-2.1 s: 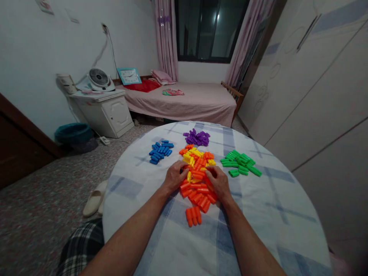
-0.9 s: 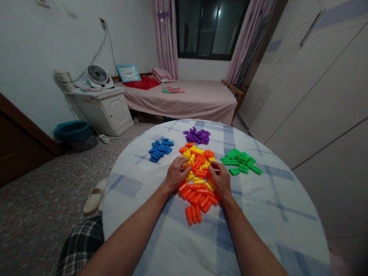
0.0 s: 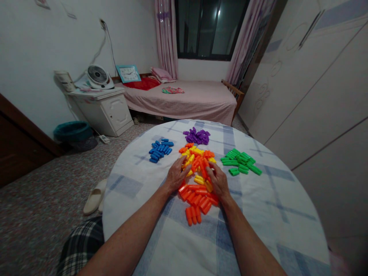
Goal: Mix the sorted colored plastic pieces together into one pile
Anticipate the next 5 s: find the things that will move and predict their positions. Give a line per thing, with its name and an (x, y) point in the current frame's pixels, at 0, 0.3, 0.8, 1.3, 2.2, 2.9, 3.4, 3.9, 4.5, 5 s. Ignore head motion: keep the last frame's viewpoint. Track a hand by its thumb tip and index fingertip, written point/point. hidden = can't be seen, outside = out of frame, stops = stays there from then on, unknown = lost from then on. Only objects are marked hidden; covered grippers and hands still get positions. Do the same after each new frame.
left hand: (190, 166)/(189, 157) (192, 170)/(191, 159) (194, 172)/(195, 168) (192, 171)/(194, 168) (192, 169)/(193, 166) (192, 171)/(193, 168) (194, 170)/(196, 166) (193, 168)/(196, 165) (195, 171)/(197, 166) (183, 160)/(184, 161)
right hand: (207, 168)/(206, 163) (204, 172)/(202, 168) (200, 175)/(200, 170) (202, 173)/(199, 168) (204, 169)/(202, 168) (205, 170)/(202, 169) (200, 174)/(199, 168) (200, 174)/(198, 167) (201, 174)/(198, 169) (212, 168)/(210, 165)

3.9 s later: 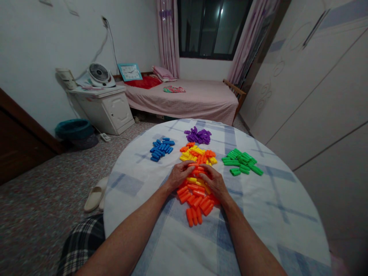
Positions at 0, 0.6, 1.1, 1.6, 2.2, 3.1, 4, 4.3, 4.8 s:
orange and yellow plastic pieces: (198, 186) (198, 186) (198, 186) (198, 186) (196, 179) (194, 184) (194, 175) (193, 166) (201, 165)
left hand: (194, 167)/(197, 165) (196, 170)/(198, 165) (184, 159)/(185, 160) (192, 166)/(193, 164) (190, 164)/(193, 163) (190, 163)/(191, 158) (183, 155)/(189, 160) (182, 154)/(188, 158) (183, 155)/(188, 156)
right hand: (200, 173)/(199, 167) (202, 173)/(199, 169) (214, 168)/(211, 164) (202, 174)/(200, 171) (209, 169)/(207, 167) (206, 169)/(207, 162) (186, 214)/(178, 204) (197, 174)/(193, 164) (254, 159)/(257, 156)

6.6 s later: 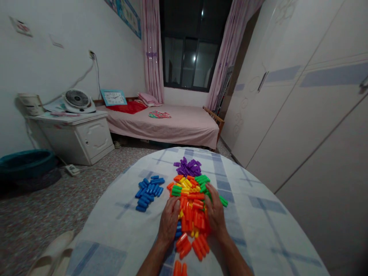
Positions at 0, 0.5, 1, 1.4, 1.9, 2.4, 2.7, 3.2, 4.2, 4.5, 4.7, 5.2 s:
blue plastic pieces: (149, 192) (149, 192) (149, 192) (149, 192) (160, 185) (168, 193) (184, 193) (193, 180) stops
purple plastic pieces: (188, 167) (188, 167) (188, 167) (188, 167) (188, 167) (188, 167) (188, 167) (191, 168) (194, 176) (197, 175) (202, 174) (199, 183)
green plastic pieces: (207, 189) (217, 184) stops
orange and yellow plastic pieces: (192, 215) (192, 215) (192, 213) (193, 212) (201, 201) stops
right hand: (207, 197)/(207, 187) (215, 198)/(215, 193) stops

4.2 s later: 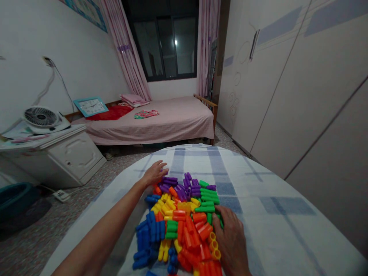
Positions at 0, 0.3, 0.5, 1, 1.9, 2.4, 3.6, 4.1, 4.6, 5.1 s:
blue plastic pieces: (148, 236) (148, 236) (148, 236) (148, 236) (148, 236) outside (145, 242) (151, 236) (155, 255) (155, 251)
purple plastic pieces: (183, 187) (186, 186) (188, 188) (187, 200) (188, 214) (189, 193) stops
orange and yellow plastic pieces: (189, 230) (189, 230) (189, 230) (189, 230) (189, 230) (189, 230) (200, 235) (192, 249) stops
left hand: (170, 169)/(170, 167) (179, 176)/(180, 175) (185, 187)/(186, 183) (199, 175)/(198, 171) (179, 226)/(181, 218) (165, 216)/(164, 201) (189, 239)/(188, 225) (155, 200)/(155, 191) (152, 217)/(161, 207) (132, 215)/(143, 211)

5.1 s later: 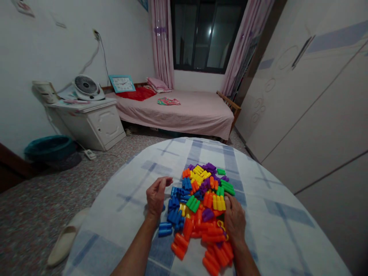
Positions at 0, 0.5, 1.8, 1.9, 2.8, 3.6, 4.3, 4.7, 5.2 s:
blue plastic pieces: (177, 207) (176, 203) (163, 214) stops
purple plastic pieces: (209, 172) (209, 172) (202, 172) (201, 172) (200, 177) stops
green plastic pieces: (225, 188) (225, 188) (216, 202) (215, 202) (217, 204) (219, 192) stops
joined green plastic tubes: hidden hidden hidden hidden (201, 195) (191, 188) (191, 188) (191, 188) (198, 189)
left hand: (164, 179)/(170, 179) (178, 184)/(182, 181) (177, 183)/(181, 180) (177, 183)/(181, 180) (177, 184)/(180, 180) (179, 187)/(181, 181) (183, 192)/(184, 184) (182, 190)/(185, 187) (174, 183)/(179, 179)
right hand: (226, 197)/(222, 194) (227, 198)/(222, 195) (208, 168)/(205, 166) (207, 169)/(204, 167) (218, 208)/(218, 202) (191, 189)/(192, 186) (195, 188)/(194, 183) (194, 188)/(191, 186) (204, 184)/(199, 183)

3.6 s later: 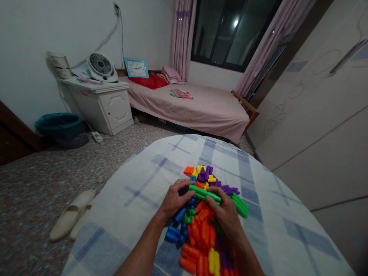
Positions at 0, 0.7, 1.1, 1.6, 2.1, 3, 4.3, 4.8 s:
green plastic pieces: (238, 205) (238, 205) (238, 205) (238, 205) (222, 212) (236, 232) stops
orange and yellow plastic pieces: (200, 233) (200, 233) (200, 233) (200, 233) (200, 233) (200, 233) (209, 214) (197, 211)
joined green plastic tubes: (204, 193) (203, 193) (203, 193) (211, 195) (214, 200) hidden hidden hidden
left hand: (194, 191)/(196, 184) (198, 198)/(199, 189) (197, 195)/(199, 192) (190, 186)/(194, 182) (187, 181)/(190, 178) (184, 181)/(188, 186) (213, 222)/(216, 210) (200, 207)/(199, 187)
right hand: (207, 196)/(207, 193) (212, 195)/(209, 189) (211, 196)/(206, 192) (223, 193)/(216, 190) (238, 192)/(232, 187) (279, 240)/(266, 221) (231, 243)/(225, 223) (251, 220)/(245, 206)

